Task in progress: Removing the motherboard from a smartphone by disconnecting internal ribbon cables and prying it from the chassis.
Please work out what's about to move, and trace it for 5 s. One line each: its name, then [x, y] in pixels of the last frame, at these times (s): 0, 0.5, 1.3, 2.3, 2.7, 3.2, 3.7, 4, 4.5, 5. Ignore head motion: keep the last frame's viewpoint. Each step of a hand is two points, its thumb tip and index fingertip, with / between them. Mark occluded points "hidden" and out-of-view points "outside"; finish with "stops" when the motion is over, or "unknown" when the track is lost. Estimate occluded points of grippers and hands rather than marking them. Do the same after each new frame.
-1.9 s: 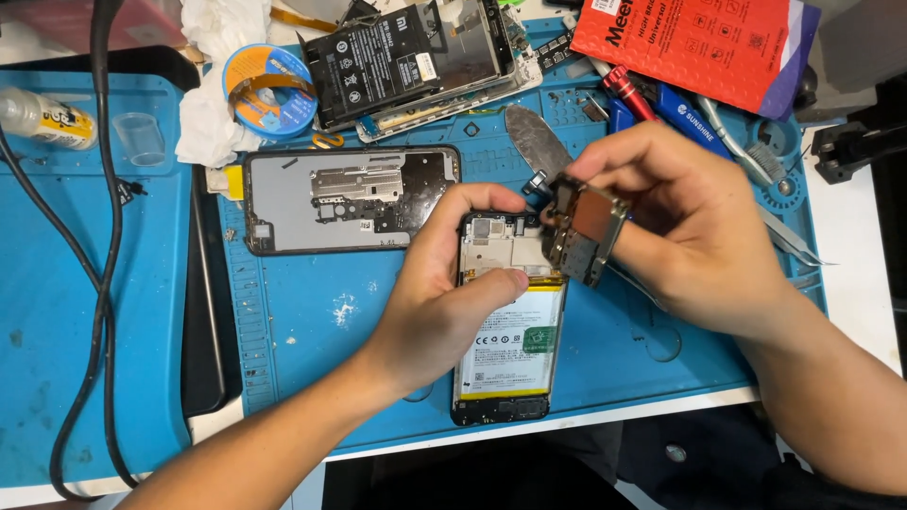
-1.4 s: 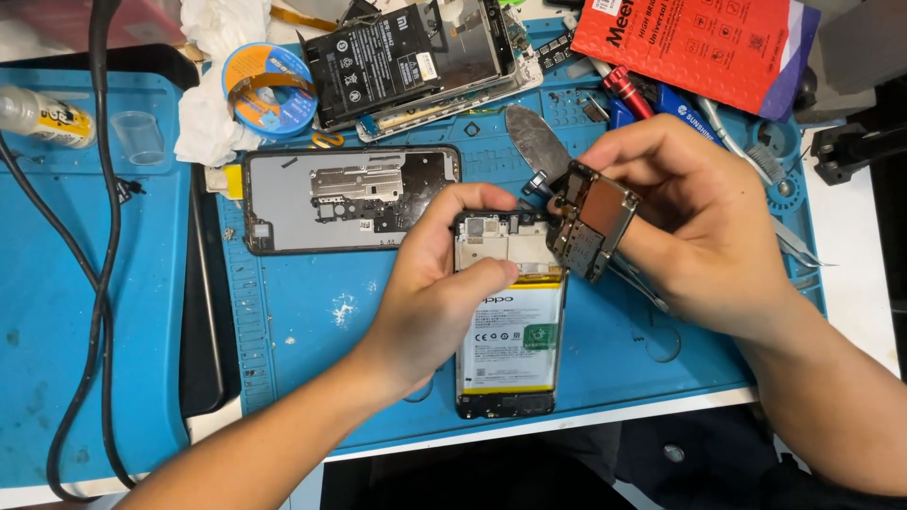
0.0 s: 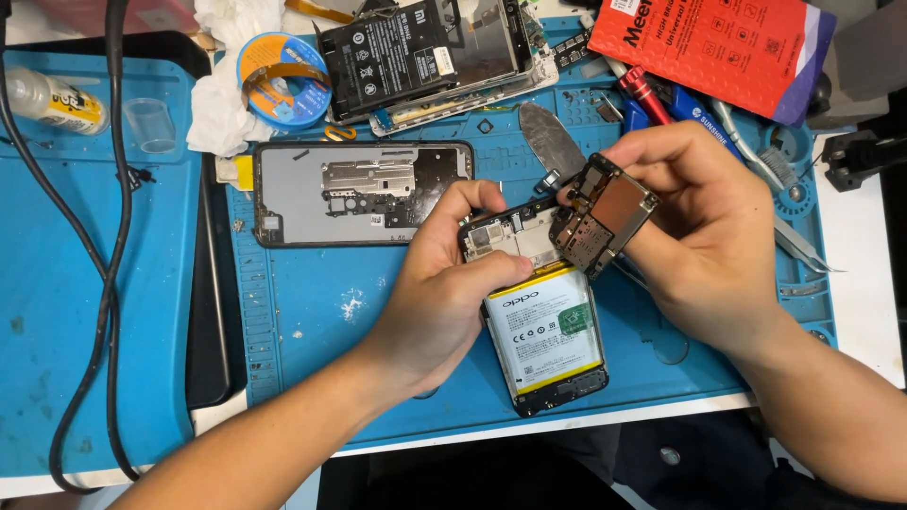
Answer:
phone motherboard with copper shield: [604, 215] [616, 206] [603, 225] [588, 242] [589, 239] [588, 240] [641, 201] [642, 199] [647, 188] [650, 190]
left hand: [527, 264]/[500, 216] [525, 273]/[508, 218] [533, 280]/[522, 211] [532, 281]/[521, 212] [532, 283]/[523, 214] [532, 279]/[524, 214] [511, 277]/[529, 206] [490, 262]/[528, 204] [487, 253]/[514, 180] [480, 252]/[516, 180]
right hand: [596, 197]/[612, 166] [608, 183]/[629, 148] [593, 205]/[607, 169] [584, 226]/[596, 188] [582, 215]/[593, 185] [578, 224]/[592, 190] [627, 190]/[639, 137] [626, 184]/[633, 139] [635, 172]/[648, 124] [635, 172]/[648, 127]

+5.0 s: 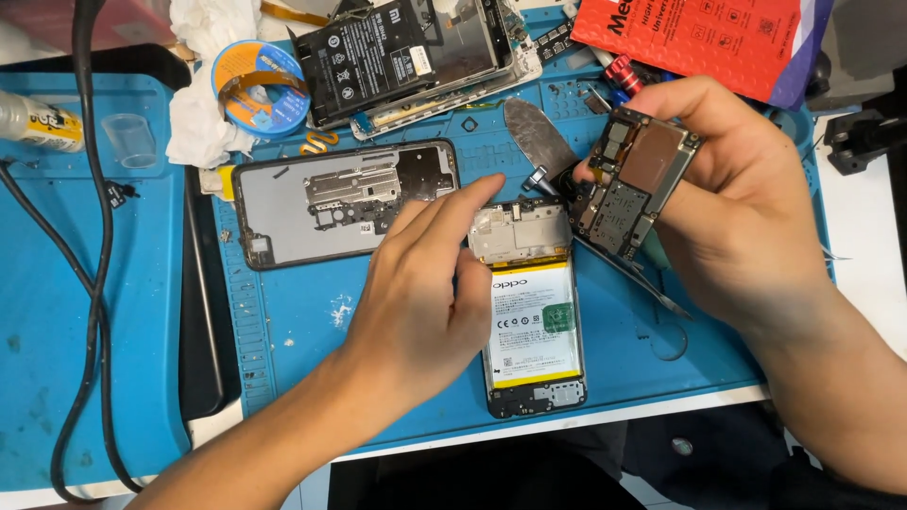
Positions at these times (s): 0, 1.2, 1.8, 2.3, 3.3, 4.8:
opened Oppo phone chassis with battery: [529, 309] [528, 320] [533, 342] stops
phone motherboard with copper shield: [635, 184] [636, 191] [633, 192] [634, 192] [597, 242] [592, 253]
left hand: [463, 254]/[496, 179] [470, 243]/[493, 193] [488, 265]/[520, 230] [484, 270]/[512, 234] [548, 277]/[552, 279] [545, 279]/[543, 285]
right hand: [618, 166]/[630, 118] [616, 172]/[628, 127] [614, 171]/[623, 129] [612, 172]/[623, 129] [571, 232]/[565, 195] [587, 227]/[562, 198]

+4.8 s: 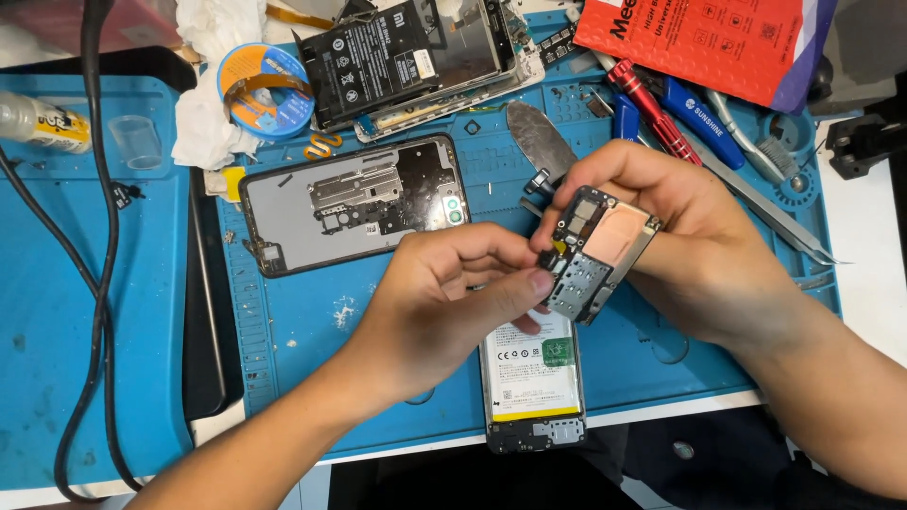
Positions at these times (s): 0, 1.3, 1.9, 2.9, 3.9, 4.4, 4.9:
phone motherboard with copper shield: [595, 255] [505, 243] [497, 246] [430, 288] [488, 320] hidden hidden
left hand: [548, 281]/[546, 286] [479, 225]/[478, 215] [470, 222]/[474, 209] [515, 254]/[498, 272] [532, 273]/[539, 264] [527, 275]/[522, 258] [511, 255]/[512, 274]
right hand: [590, 229]/[564, 200] [636, 161]/[586, 104] [660, 208]/[619, 87] [572, 273]/[657, 122] [533, 312]/[627, 228] [528, 309]/[599, 241] [524, 311]/[570, 253]

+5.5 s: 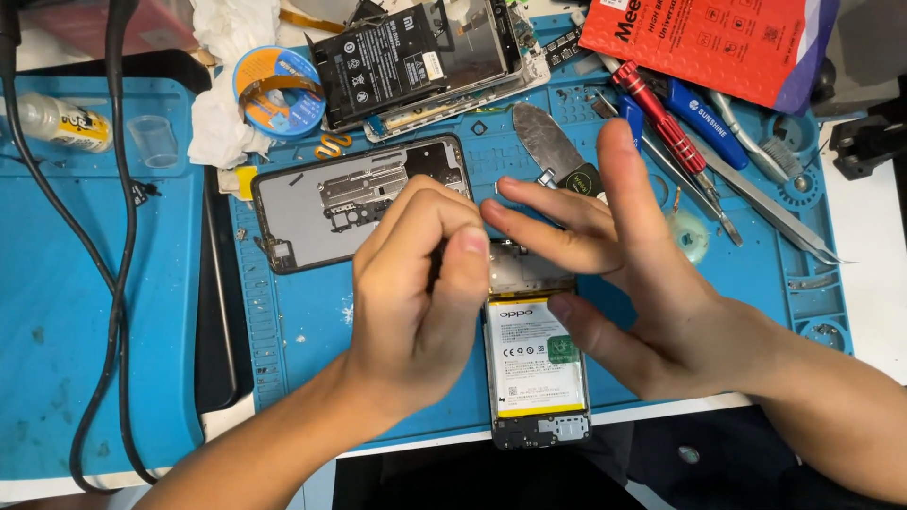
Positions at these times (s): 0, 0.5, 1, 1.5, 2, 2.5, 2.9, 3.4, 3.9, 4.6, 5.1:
phone motherboard with copper shield: hidden [461, 286] [531, 239] [644, 99] [542, 212] [542, 214] [548, 225] [549, 247] [544, 247] [556, 244] [550, 253]
left hand: [469, 235]/[478, 258] [454, 189]/[466, 203] [465, 182]/[459, 200] [503, 233]/[452, 85] [527, 239]/[520, 237] [525, 239]/[519, 237] [531, 247]/[527, 241] [535, 252]/[540, 163] [554, 274]/[565, 180] [555, 281]/[561, 185] [551, 263]/[559, 208]
right hand: [558, 302]/[618, 146] [529, 328]/[519, 247] [549, 268]/[570, 271] [649, 126]/[658, 147] [573, 242]/[572, 247] [592, 220]/[581, 216] [595, 229]/[585, 218] [570, 250]/[563, 242] [560, 256]/[560, 253] [574, 260]/[566, 249] [560, 258]/[562, 251]

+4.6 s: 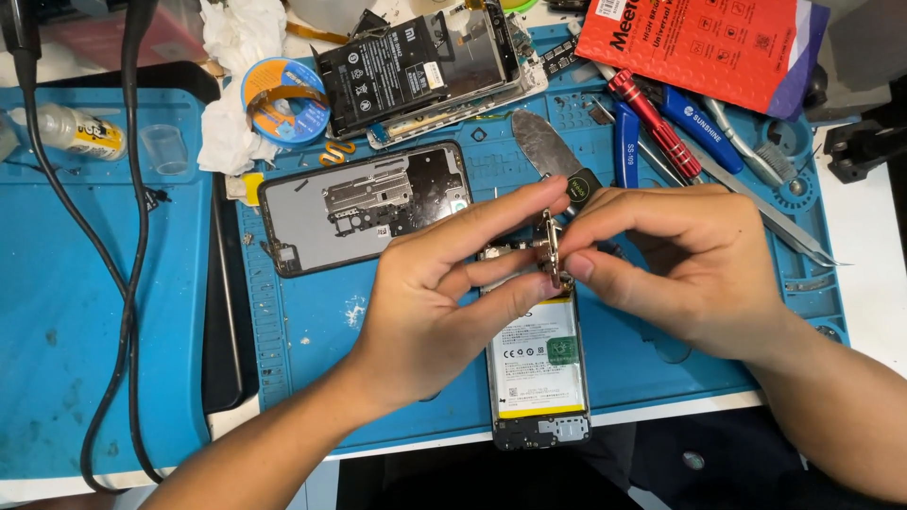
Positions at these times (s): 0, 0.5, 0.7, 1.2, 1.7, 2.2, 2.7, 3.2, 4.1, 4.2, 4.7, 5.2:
phone motherboard with copper shield: [551, 249] [545, 258] [539, 256] [528, 249] [536, 254] [538, 254] [537, 256] [539, 237] [539, 252] [540, 253] [534, 257] [494, 233]
left hand: [550, 286]/[555, 193] [547, 268]/[553, 215] [541, 266]/[543, 211] [536, 261]/[537, 202] [534, 261]/[551, 215] [537, 260]/[549, 212] [542, 266]/[551, 212] [528, 256]/[520, 166] [543, 310]/[564, 195] [542, 310]/[572, 204] [534, 318]/[575, 215] [519, 247]/[543, 213]
right hand: [568, 265]/[561, 255] [555, 264]/[557, 256] [550, 264]/[557, 252] [541, 253]/[551, 249] [542, 262]/[557, 254] [547, 260]/[559, 256] [548, 260]/[555, 253] [562, 245]/[561, 239] [548, 273]/[550, 267] [550, 277]/[547, 271] [559, 278]/[545, 276] [560, 265]/[544, 253]

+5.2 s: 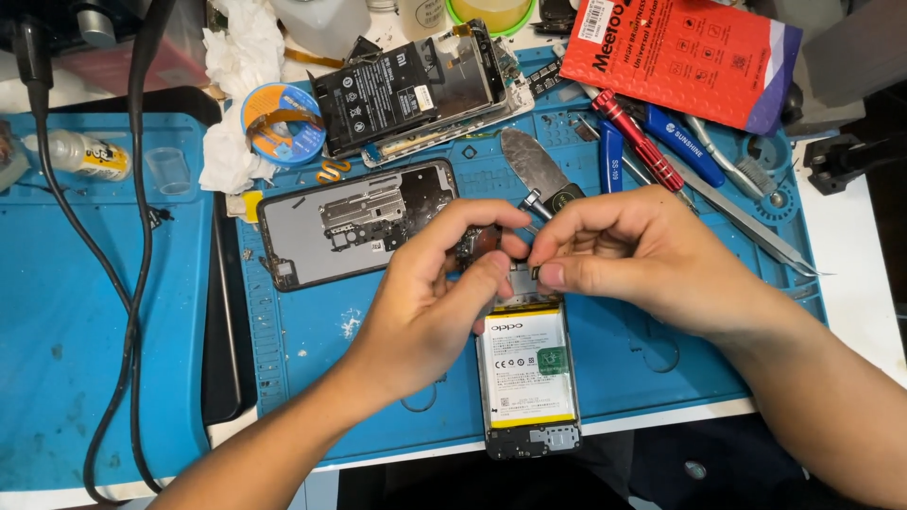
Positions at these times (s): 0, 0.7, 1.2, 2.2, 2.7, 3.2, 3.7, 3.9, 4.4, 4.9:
phone motherboard with copper shield: [479, 246] [477, 269] [476, 273] [523, 236] [517, 225] [519, 233] [520, 234] [520, 236] stops
small camera module: [536, 272] [530, 260] [532, 274] [478, 249] [445, 234] [436, 223] [429, 216] [426, 211] hidden hidden
left hand: [503, 261]/[527, 227] [527, 274]/[521, 268] [523, 277]/[519, 281] [514, 281]/[508, 281] [449, 212]/[452, 204] [420, 213]/[399, 208] [410, 214]/[429, 200] [407, 206]/[423, 191] [466, 217]/[474, 194] [493, 241]/[503, 226]
right hand: [544, 277]/[529, 265] [544, 270]/[530, 251] [544, 280]/[528, 266] [513, 284]/[533, 210] [554, 247]/[528, 221] [563, 234]/[529, 222] [565, 233]/[532, 221] [567, 234]/[533, 223] [567, 224]/[531, 223] [580, 199]/[534, 219]

